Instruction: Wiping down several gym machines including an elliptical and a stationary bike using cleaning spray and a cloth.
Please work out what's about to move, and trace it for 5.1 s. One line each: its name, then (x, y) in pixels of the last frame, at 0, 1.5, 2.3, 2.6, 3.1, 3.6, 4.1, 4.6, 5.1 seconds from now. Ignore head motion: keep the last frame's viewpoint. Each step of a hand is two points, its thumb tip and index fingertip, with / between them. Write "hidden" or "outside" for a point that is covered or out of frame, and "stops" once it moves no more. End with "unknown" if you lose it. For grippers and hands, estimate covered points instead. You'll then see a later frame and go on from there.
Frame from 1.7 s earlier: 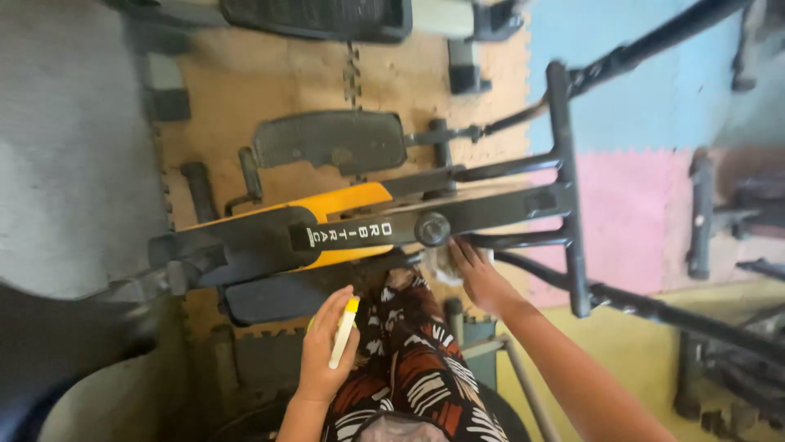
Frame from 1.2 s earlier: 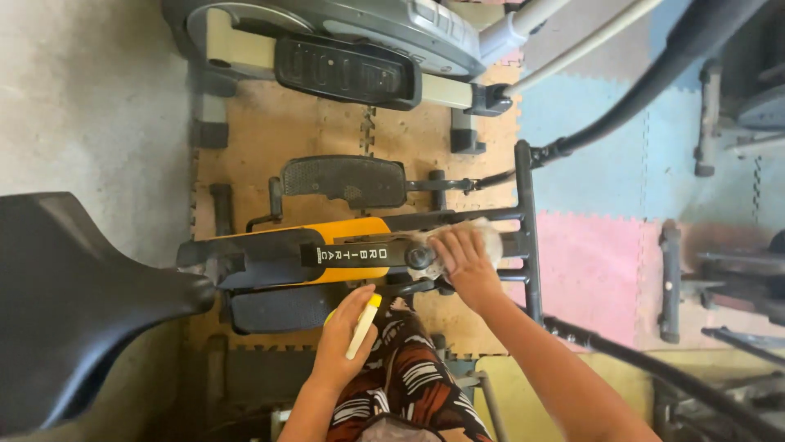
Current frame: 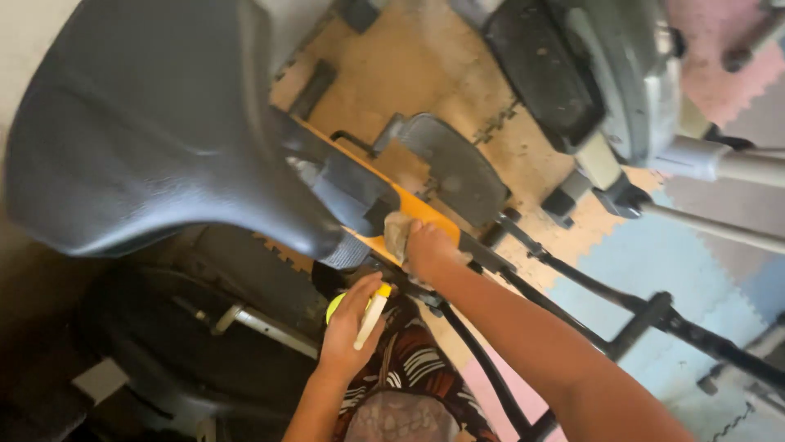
yellow spray bottle with white trigger head: (362, 314) (400, 343) (504, 378) (536, 373) (533, 373) (522, 405) (518, 372) (477, 326) (438, 280)
dirty white cleaning cloth: (399, 236) (535, 332) (578, 338) (595, 295) (572, 347) (544, 385) (571, 334) (542, 312) (519, 294)
left hand: (378, 318)/(378, 282) (406, 353)/(439, 322) (503, 387)/(541, 367) (539, 380)/(572, 357) (533, 379)/(567, 362) (520, 412)/(561, 405) (521, 379)/(558, 355) (493, 342)/(513, 302) (455, 294)/(467, 256)
right hand: (402, 267)/(419, 228) (516, 353)/(531, 311) (556, 340)/(615, 360) (598, 297)/(602, 315) (581, 354)/(570, 353) (520, 401)/(568, 410) (552, 326)/(586, 311) (508, 284)/(514, 286) (489, 289)/(492, 279)

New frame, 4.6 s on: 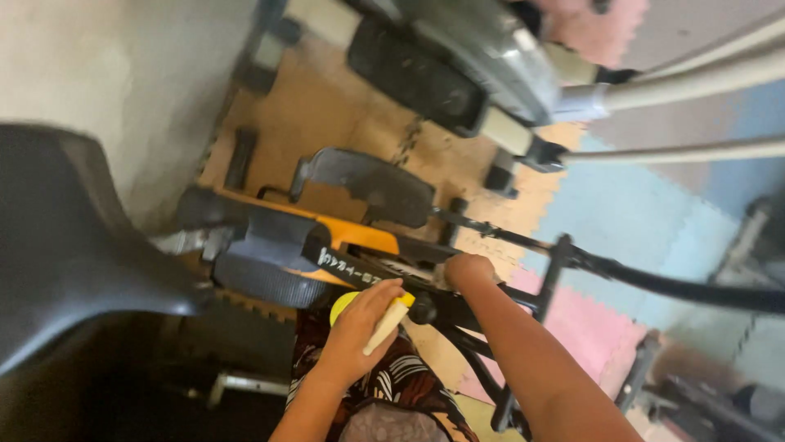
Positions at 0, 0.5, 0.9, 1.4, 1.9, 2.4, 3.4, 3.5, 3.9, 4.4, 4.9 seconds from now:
yellow spray bottle with white trigger head: (374, 319) (340, 291) (365, 310) (380, 344) (374, 360) (422, 363) (440, 352) (445, 359) (427, 404) (390, 441) outside
dirty white cleaning cloth: (477, 284) (460, 275) (447, 269) (514, 318) (479, 347) (428, 347) (422, 349) (421, 349) (419, 350) outside outside
left hand: (394, 328)/(399, 289) (360, 297)/(359, 261) (381, 318)/(390, 281) (388, 360)/(419, 326) (381, 375)/(411, 345) (426, 373)/(453, 349) (438, 361)/(463, 347) (444, 370)/(470, 355) (428, 413)/(461, 397) outside/(412, 433) outside
right hand: (450, 269)/(458, 269) (446, 278)/(449, 268) (460, 279)/(462, 272) (500, 348)/(509, 318) (473, 365)/(466, 332) (429, 352)/(442, 339) (416, 293)/(405, 283) (421, 297)/(409, 287) (449, 348)/(430, 334) outside outside

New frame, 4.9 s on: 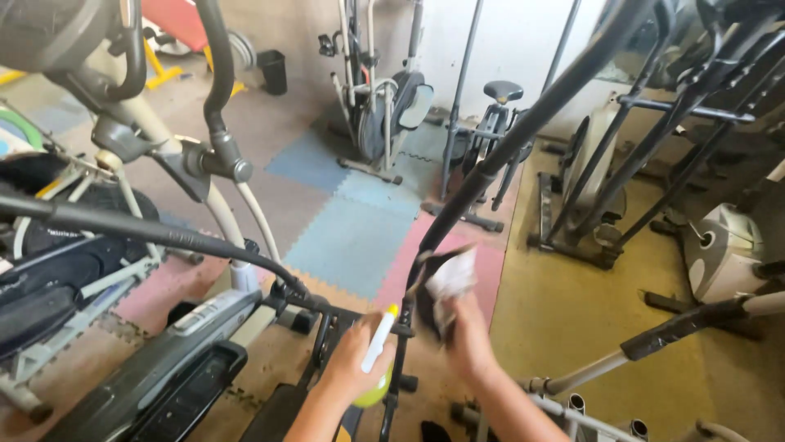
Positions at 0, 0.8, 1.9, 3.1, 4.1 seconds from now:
yellow spray bottle with white trigger head: (377, 356) (308, 420) outside outside (175, 413)
dirty white cleaning cloth: (444, 287) (394, 334) (301, 410) (230, 348) (107, 211)
left hand: (387, 342)/(390, 315) (311, 401)/(310, 376) outside outside (173, 386)/(161, 379)
right hand: (446, 300)/(443, 276) (393, 329)/(387, 330) (319, 407)/(320, 398) (232, 362)/(230, 345) (117, 239)/(120, 205)

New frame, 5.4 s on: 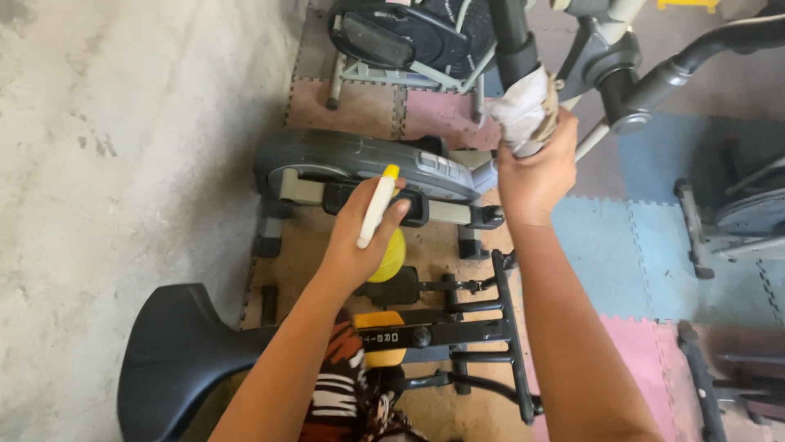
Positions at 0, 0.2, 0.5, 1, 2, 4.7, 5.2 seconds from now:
yellow spray bottle with white trigger head: (381, 230) (385, 226) (420, 212) (447, 181) (397, 94) (229, 19) (247, 30)
dirty white cleaning cloth: (525, 113) (526, 109) (525, 116) (515, 119) (534, 123) hidden (370, 149)
left hand: (403, 205)/(396, 184) (406, 201)/(402, 186) (448, 189)/(442, 177) (463, 168)/(477, 142) (408, 95)/(419, 75) (245, 13)/(247, 3) (262, 27)/(265, 21)
right hand: (504, 132)/(549, 107) (506, 137)/(551, 110) (508, 137)/(550, 115) (501, 140)/(545, 112) (490, 123)/(541, 95) unknown

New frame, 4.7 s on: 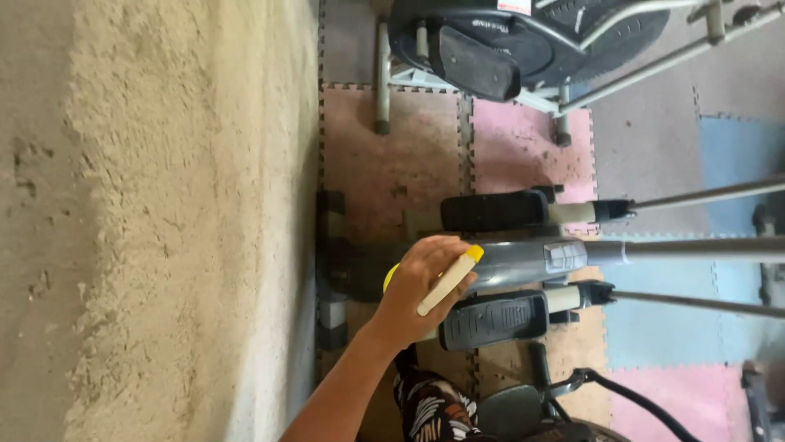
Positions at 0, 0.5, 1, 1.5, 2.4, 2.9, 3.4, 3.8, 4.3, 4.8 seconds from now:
yellow spray bottle with white trigger head: (438, 282) (443, 264) (424, 276) (435, 290) (455, 290) (456, 313) (461, 343) (440, 366) (445, 385) (452, 354)
dirty white cleaning cloth: hidden (547, 330) (456, 271) (471, 273) (499, 305) (506, 302) (490, 288) (475, 289) (504, 295) (444, 306)
left hand: (472, 276)/(470, 251) (469, 259)/(466, 236) (444, 274)/(444, 246) (455, 292)/(460, 259) (479, 293)/(490, 262) (472, 313)/(476, 285) (478, 332)/(473, 304) (451, 359)/(445, 321) (455, 376)/(442, 350) (459, 352)/(443, 334)

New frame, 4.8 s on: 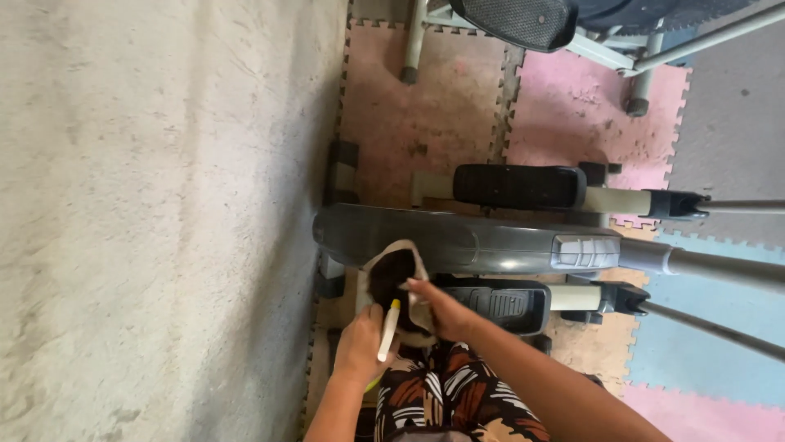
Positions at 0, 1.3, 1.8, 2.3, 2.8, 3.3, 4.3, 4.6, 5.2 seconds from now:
yellow spray bottle with white trigger head: (385, 339) (384, 293) (430, 289) (360, 296) (286, 313) (314, 316) (387, 337) (388, 329) (366, 271)
dirty white cleaning cloth: (397, 287) (436, 223) (543, 225) (390, 215) (328, 214) (354, 260) (536, 246) (474, 253) (451, 257)
left hand: (393, 338)/(381, 317) (394, 292)/(393, 265) (432, 287)/(431, 267) (367, 290)/(363, 273) (296, 316)/(293, 293) (321, 309)/(317, 291) (390, 327)/(386, 308) (394, 320)/(389, 297) (379, 278)/(390, 251)
right hand: (416, 279)/(399, 291) (411, 239)/(423, 215) (527, 230)/(532, 222) (363, 239)/(372, 207) (315, 243)/(316, 226) (360, 280)/(341, 263) (521, 257)/(540, 237) (451, 260)/(490, 250) (430, 255)/(469, 263)

